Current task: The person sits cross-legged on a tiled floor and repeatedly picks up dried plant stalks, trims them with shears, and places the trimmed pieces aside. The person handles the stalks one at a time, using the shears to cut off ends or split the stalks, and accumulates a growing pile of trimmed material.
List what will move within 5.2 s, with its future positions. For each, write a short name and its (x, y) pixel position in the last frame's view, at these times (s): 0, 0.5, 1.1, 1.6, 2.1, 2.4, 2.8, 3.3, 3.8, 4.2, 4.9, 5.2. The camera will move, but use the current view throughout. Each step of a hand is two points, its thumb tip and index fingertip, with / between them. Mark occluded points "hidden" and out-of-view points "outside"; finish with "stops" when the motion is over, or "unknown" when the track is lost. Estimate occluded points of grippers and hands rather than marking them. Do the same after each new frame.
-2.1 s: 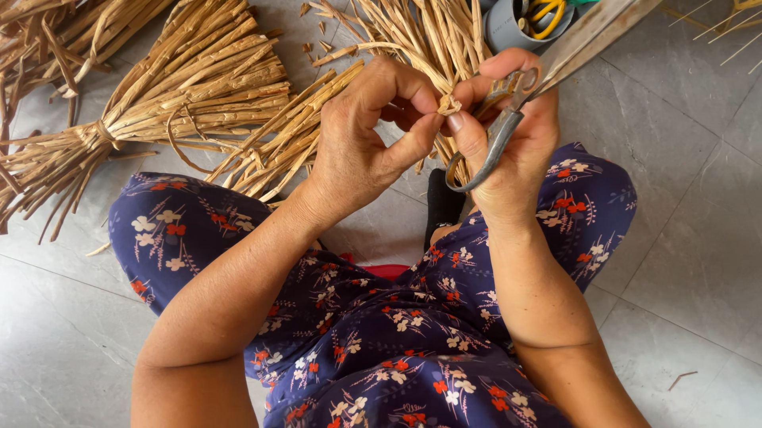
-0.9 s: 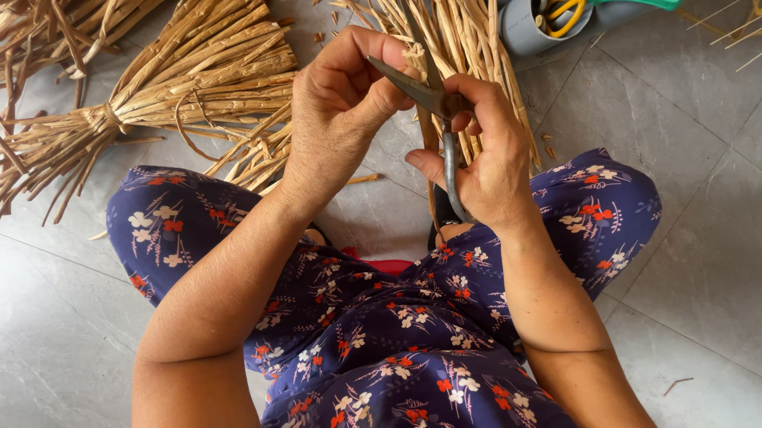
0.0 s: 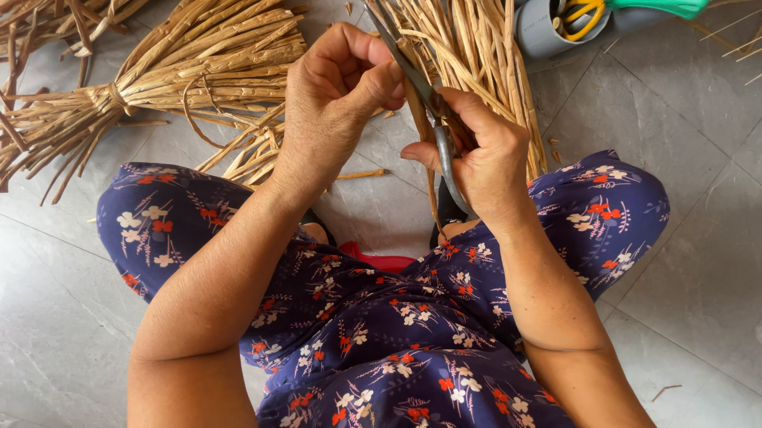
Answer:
large metal shears: (431, 105) (469, 88) (537, 111) (533, 120) (506, 127) (494, 124) (527, 92) (574, 85) (527, 110) (498, 113) (473, 116) (468, 114)
dried plant stalk: (423, 128) (461, 144) hidden hidden hidden hidden hidden hidden hidden hidden hidden hidden
dried plant stalk: hidden hidden hidden hidden hidden hidden (366, 86) (475, 120) (465, 134) (467, 137) (459, 143) (454, 141)
left hand: (393, 65)/(387, 67) (421, 116)/(407, 106) (432, 149)/(441, 142) unknown
right hand: (401, 151)/(434, 95) (465, 111)/(449, 108) (521, 124)/(533, 105) (514, 138)/(540, 114) (482, 150)/(506, 115) (474, 148)/(497, 113) (489, 113)/(516, 82) (508, 99)/(541, 71) (466, 125)/(502, 100) (452, 150)/(499, 97) (433, 152)/(478, 99) (429, 152)/(471, 105)

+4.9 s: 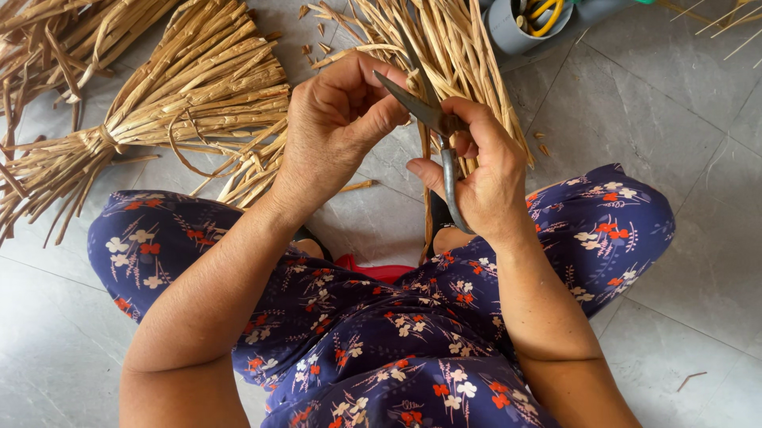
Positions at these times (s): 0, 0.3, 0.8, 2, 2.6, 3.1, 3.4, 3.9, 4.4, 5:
large metal shears: (442, 124) (435, 122) (434, 122) (511, 138) (483, 118) (483, 99) (478, 98) (533, 82) outside (682, 131)
dried plant stalk: hidden hidden hidden hidden hidden (333, 94) (332, 87) (401, 107) (515, 82) (533, 145)
left hand: (404, 103)/(403, 89) (401, 95)/(395, 97) (397, 91)/(392, 89) (329, 66)/(330, 63) (322, 107)/(315, 105) (346, 81)/(342, 74) (348, 81)/(346, 72) (405, 110)/(410, 95) (402, 126)/(398, 87) (522, 137)/(535, 100)
right hand: (405, 165)/(445, 106) (400, 166)/(437, 112) (406, 164)/(437, 113) (505, 149)/(514, 137) (469, 143)/(484, 117) (461, 121)/(477, 93) (453, 118)/(469, 86) (477, 103)/(508, 60) (670, 89)/(736, 51) (571, 144)/(635, 95)

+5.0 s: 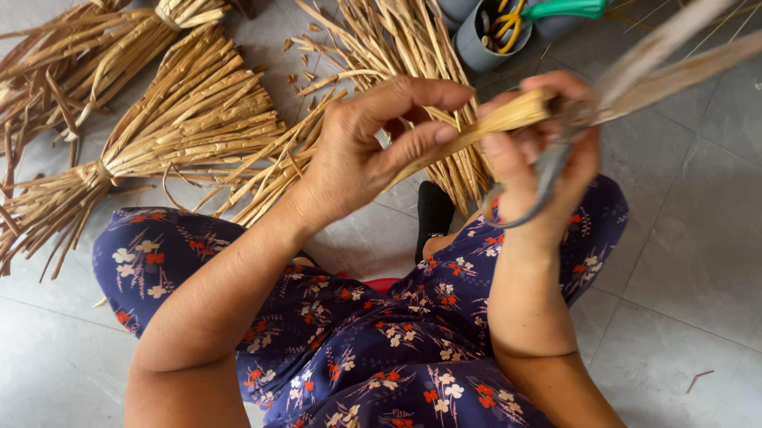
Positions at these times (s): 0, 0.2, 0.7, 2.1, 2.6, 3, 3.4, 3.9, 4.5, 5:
large metal shears: (580, 117) (532, 112) (460, 125) (421, 135) (405, 127) (401, 128) (436, 107) (553, 136) (508, 135) (487, 138)
dried plant stalk: (458, 139) (454, 124) (404, 139) (404, 170) (388, 171) (382, 169) (354, 148) (466, 131) (481, 90) hidden
left hand: (444, 132)/(451, 99) (456, 134)/(461, 103) (404, 107)/(410, 89) (384, 108)/(381, 106) (371, 113)/(368, 115) (362, 107)/(357, 104) (356, 119)/(330, 107) (495, 294)/(501, 289) (377, 194)/(379, 188) (314, 154)/(313, 149)
right hand: (493, 136)/(540, 90) (453, 132)/(497, 91) (415, 168)/(458, 96) (382, 181)/(416, 122) (371, 179)/(398, 115) (373, 173)/(395, 118) (435, 139)/(418, 121) (511, 183)/(515, 147) (492, 142)/(500, 117) (476, 158)/(492, 134)

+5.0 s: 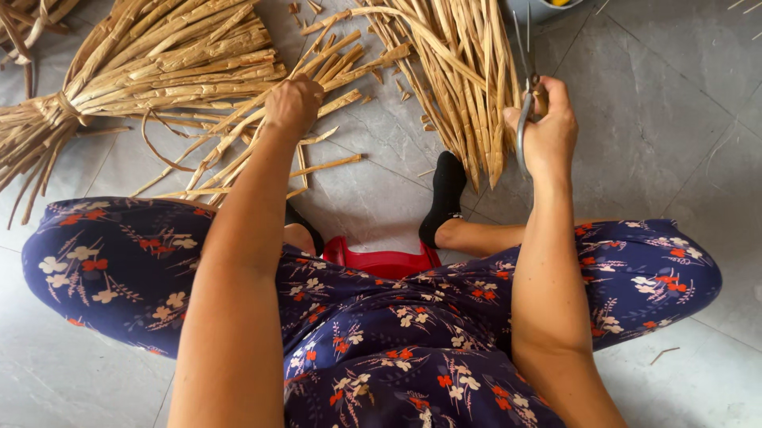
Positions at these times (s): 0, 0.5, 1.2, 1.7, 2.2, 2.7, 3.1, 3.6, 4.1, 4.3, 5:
large metal shears: (527, 93) (499, 94) (649, 52) (598, 92) (605, 69) (562, 86) (543, 90) (624, 107) (587, 108) (570, 108) (554, 80)
dried plant stalk: hidden hidden (436, 120) (498, 104) (483, 78) (479, 106) (481, 120) (507, 104) (504, 101) (499, 106) (447, 111)
left hand: (320, 92)/(318, 85) (309, 99)/(304, 81) (400, 133)/(406, 114) (476, 119)/(465, 110) (471, 88)/(459, 81) (485, 75)/(471, 59) (497, 103)/(482, 65) (489, 105)/(486, 90) (489, 113)/(484, 99) (487, 114)/(477, 101) (452, 56)/(441, 55)
right hand: (510, 116)/(534, 89) (476, 123)/(500, 83) (547, 73)/(593, 41) (496, 114)/(546, 63) (485, 112)/(545, 54) (469, 128)/(505, 59) (467, 139)/(486, 67) (512, 109)/(573, 72) (509, 99)/(563, 73) (503, 98)/(552, 77) (454, 114)/(501, 67)

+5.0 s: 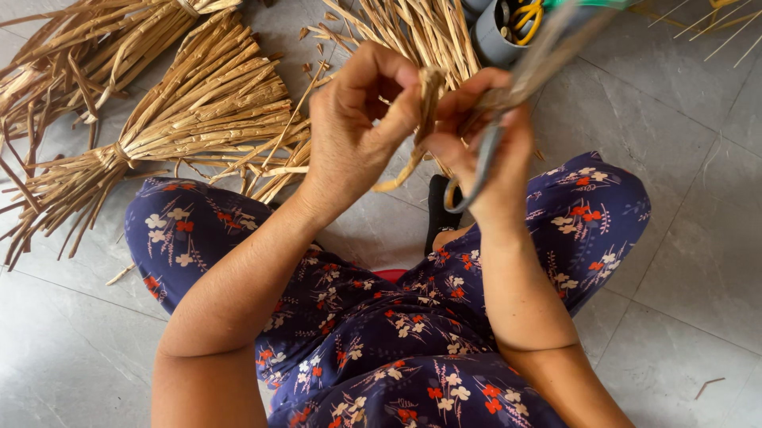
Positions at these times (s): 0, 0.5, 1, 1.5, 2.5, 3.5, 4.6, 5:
large metal shears: (506, 101) (485, 86) (475, 106) (440, 125) (440, 123) (418, 120) (530, 117) (528, 119)
dried plant stalk: (421, 133) (432, 125) (412, 150) (416, 163) (418, 176) (403, 170) (510, 102) hidden
left hand: (419, 88)/(411, 89) (356, 36)/(359, 37) (390, 63)/(385, 65) (403, 83)/(398, 83) (414, 96)/(413, 97) (390, 92)/(386, 96) (399, 94)/(396, 83) (292, 67)/(290, 87)
right hand: (428, 136)/(463, 96) (445, 145)/(433, 112) (423, 146)/(463, 81) (399, 174)/(440, 103) (399, 171)/(431, 112) (393, 163)/(416, 118) (513, 128)/(524, 107) (507, 141)/(527, 120)

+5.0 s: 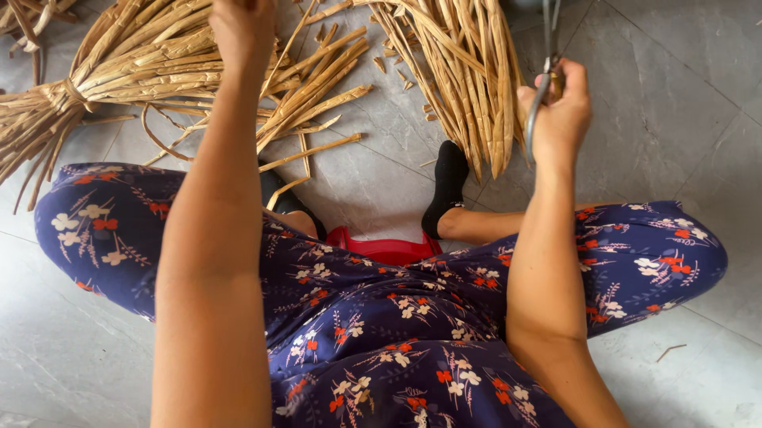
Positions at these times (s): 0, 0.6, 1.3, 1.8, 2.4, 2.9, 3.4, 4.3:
large metal shears: (549, 65) (502, 115) (623, 105) (626, 144) (565, 150) (508, 150) (500, 153) (510, 140)
dried plant stalk: hidden (297, 114) (456, 99) (514, 182) (448, 186) (458, 244) (461, 251) (444, 202)
left hand: outside/(275, 11) (306, 102)/(305, 85) (441, 111)/(446, 97) (513, 175)/(528, 141) (501, 137)/(481, 126) (494, 136)/(482, 128) (488, 132)/(474, 127) (486, 158)/(483, 134)
right hand: (522, 91)/(547, 67) (467, 135)/(489, 101) (543, 131)/(582, 90) (526, 194)/(567, 130) (496, 202)/(529, 130) (446, 191)/(503, 130) (447, 199)/(485, 141) (504, 188)/(470, 157)

